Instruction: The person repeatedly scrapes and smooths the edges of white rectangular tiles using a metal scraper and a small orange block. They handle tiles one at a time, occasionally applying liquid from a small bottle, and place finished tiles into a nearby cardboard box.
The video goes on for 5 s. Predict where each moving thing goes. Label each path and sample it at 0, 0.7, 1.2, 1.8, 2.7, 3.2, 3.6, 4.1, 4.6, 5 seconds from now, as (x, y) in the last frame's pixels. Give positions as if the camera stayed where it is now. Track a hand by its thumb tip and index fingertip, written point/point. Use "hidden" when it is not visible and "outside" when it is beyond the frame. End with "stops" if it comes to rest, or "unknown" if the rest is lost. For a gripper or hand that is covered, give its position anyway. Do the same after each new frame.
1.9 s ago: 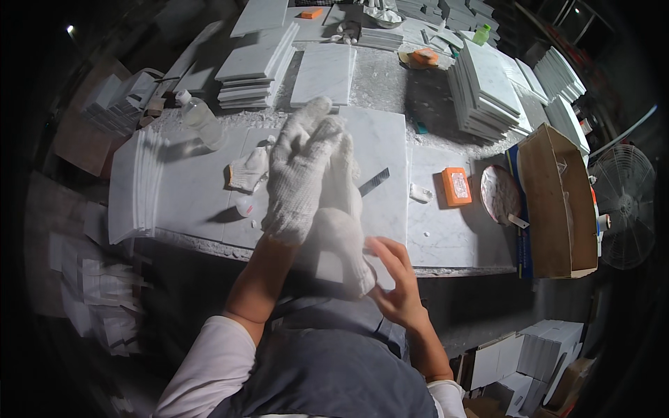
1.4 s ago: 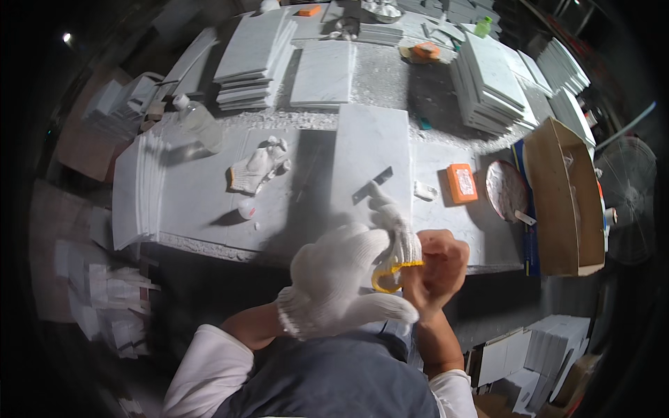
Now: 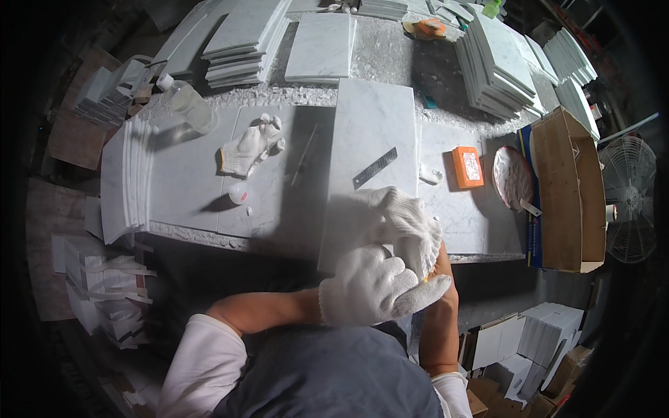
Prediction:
flat metal scraper blade: (375, 167) (375, 167) (375, 167) (375, 167) (405, 218) (413, 226) (400, 208) (376, 194) (376, 202) (371, 201)
left hand: (403, 291)/(439, 278) (407, 271)/(443, 273) (423, 281)/(439, 276) (433, 299)/(441, 283) (389, 251)/(397, 238) (391, 268)/(401, 264) (392, 268)/(399, 257) (359, 261)/(367, 242) (345, 245)/(343, 223) (343, 246)/(343, 223)
right hand: (422, 235)/(413, 217) (379, 201)/(362, 184) (369, 191)/(341, 193) (462, 201)/(404, 216) (415, 260)/(417, 245) (406, 247)/(390, 245) (406, 238)/(395, 230) (392, 223)/(384, 183) (389, 233)/(391, 196) (378, 233)/(386, 195)

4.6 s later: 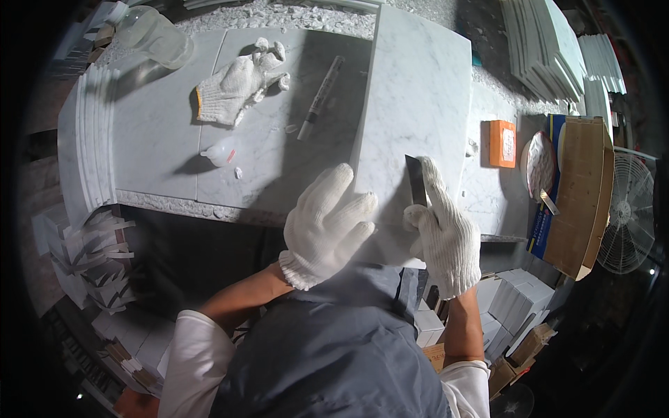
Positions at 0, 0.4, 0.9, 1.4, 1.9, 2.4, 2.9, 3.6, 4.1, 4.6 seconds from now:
flat metal scraper blade: (416, 182) (411, 179) (408, 174) (409, 175) (406, 171) (384, 164) (498, 213) (501, 209) (493, 213) (492, 203)
left hand: (364, 222)/(367, 198) (363, 224)/(367, 198) (357, 219)/(369, 201) (350, 215)/(367, 199) (346, 213)/(363, 195) (342, 207)/(346, 180) (393, 248)/(402, 220) (375, 252)/(376, 226) (397, 205)/(396, 168) (399, 228)/(385, 181)
right hand: (419, 213)/(426, 167) (407, 213)/(422, 166) (399, 213)/(414, 169) (396, 207)/(417, 161) (393, 201)/(408, 153) (382, 196)/(390, 149) (476, 228)/(479, 202) (477, 226)/(466, 206) (462, 226)/(453, 220) (464, 218)/(451, 209)

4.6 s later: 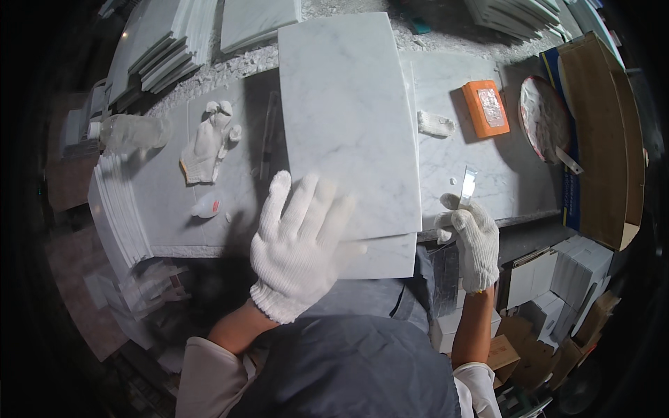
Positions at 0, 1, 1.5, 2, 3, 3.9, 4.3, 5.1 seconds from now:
flat metal scraper blade: (467, 188) (488, 174) (478, 172) (479, 173) (479, 170) (496, 173) (498, 162) (508, 170)
small white cloth scrap: (435, 124) (431, 124) (413, 106) (419, 74) (395, 55) (463, 216) (439, 291) (269, 191)
left hand: (360, 242)/(336, 198) (406, 143)/(419, 114) (397, 124)/(399, 98) (414, 81)/(426, 73) (382, 59)/(409, 50) (473, 246)/(471, 183) (413, 292)/(428, 268) (274, 204)/(257, 179)
right hand: (456, 210)/(446, 201) (482, 174)/(494, 158) (475, 171)/(483, 159) (478, 170)/(489, 157) (478, 168)/(489, 155) (493, 177)/(507, 164) (494, 176)/(502, 165) (500, 181)/(508, 169)

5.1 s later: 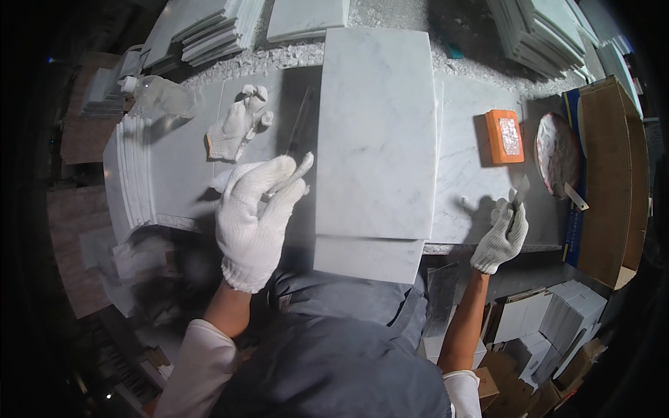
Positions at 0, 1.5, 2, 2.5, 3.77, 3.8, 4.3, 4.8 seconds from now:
flat metal scraper blade: (517, 199) (530, 241) outside (515, 218) (483, 195) stops
left hand: (296, 188)/(285, 161) (330, 190)/(345, 173) (306, 164)/(319, 154) (331, 223)/(344, 213) (281, 139)/(278, 121) (282, 140)/(279, 122) (303, 208)/(345, 173) (384, 260)/(400, 235)
right hand: (508, 208)/(517, 198) (516, 246)/(519, 235) (485, 411)/(484, 410) (504, 227)/(513, 212) (475, 207)/(481, 192) stops

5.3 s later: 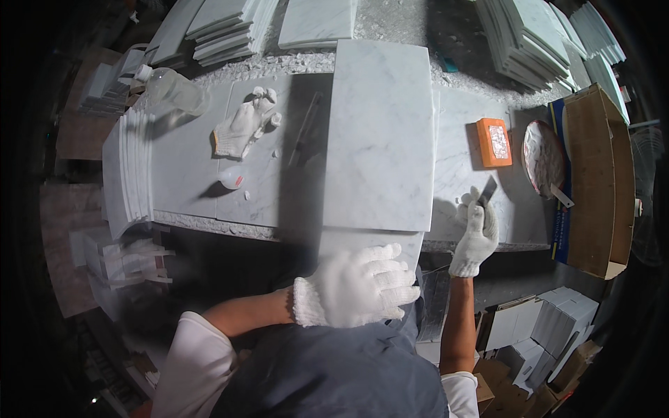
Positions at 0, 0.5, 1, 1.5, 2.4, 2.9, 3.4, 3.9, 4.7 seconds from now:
flat metal scraper blade: (486, 193) (496, 204) (486, 192) (484, 194) (533, 175) (531, 174) (519, 186) (400, 194) (441, 188)
left hand: (393, 311)/(409, 288) (386, 320)/(400, 299) (361, 295)/(371, 273) (373, 231)/(379, 193) (389, 260)/(384, 244) (387, 258)/(387, 245) (386, 262)/(390, 246) (365, 279)/(366, 265) (304, 241)/(296, 227)
right hand: (479, 203)/(477, 193) (480, 217)/(474, 204) (472, 206)/(468, 197) (475, 211)/(480, 195) (536, 189)/(536, 184) (537, 186)/(534, 180) (530, 198)/(525, 190) (415, 209)/(419, 195) (434, 212)/(423, 205)

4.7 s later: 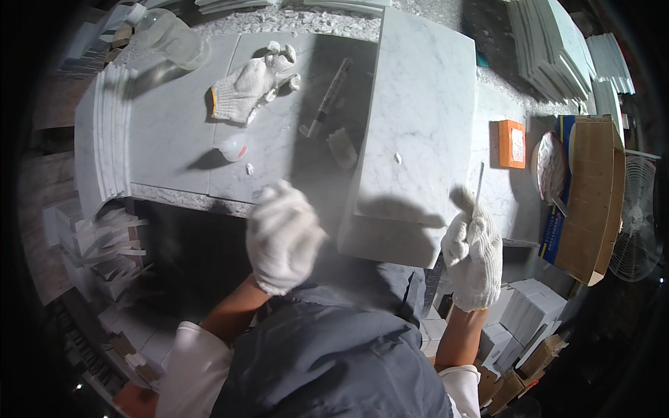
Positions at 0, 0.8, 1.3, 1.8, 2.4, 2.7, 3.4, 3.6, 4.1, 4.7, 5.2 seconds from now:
flat metal scraper blade: (479, 188) (485, 210) (449, 194) (411, 180) (400, 165) (407, 179) (431, 186) (428, 187) (426, 183) stops
small translucent squeeze bottle: (233, 148) (224, 146) (224, 148) (285, 164) (293, 161) (297, 161) (336, 158) (344, 163) (346, 159) stops
left hand: (321, 228)/(317, 214) (244, 142)/(220, 130) (245, 143)/(222, 134) (309, 166)/(287, 136) (313, 170)/(292, 133) (317, 174)/(300, 136) (328, 174)/(331, 136) (332, 175)/(350, 139) (329, 170)/(353, 136) (334, 165)/(357, 137) (328, 166)/(359, 132)
right hand: (474, 213)/(453, 200) (467, 223)/(455, 217) (462, 223)/(450, 188) (429, 208)/(423, 169) (412, 197)/(413, 162) (417, 211)/(417, 173) (433, 217)/(445, 172) (433, 220)/(439, 185) (426, 218)/(437, 179) stops

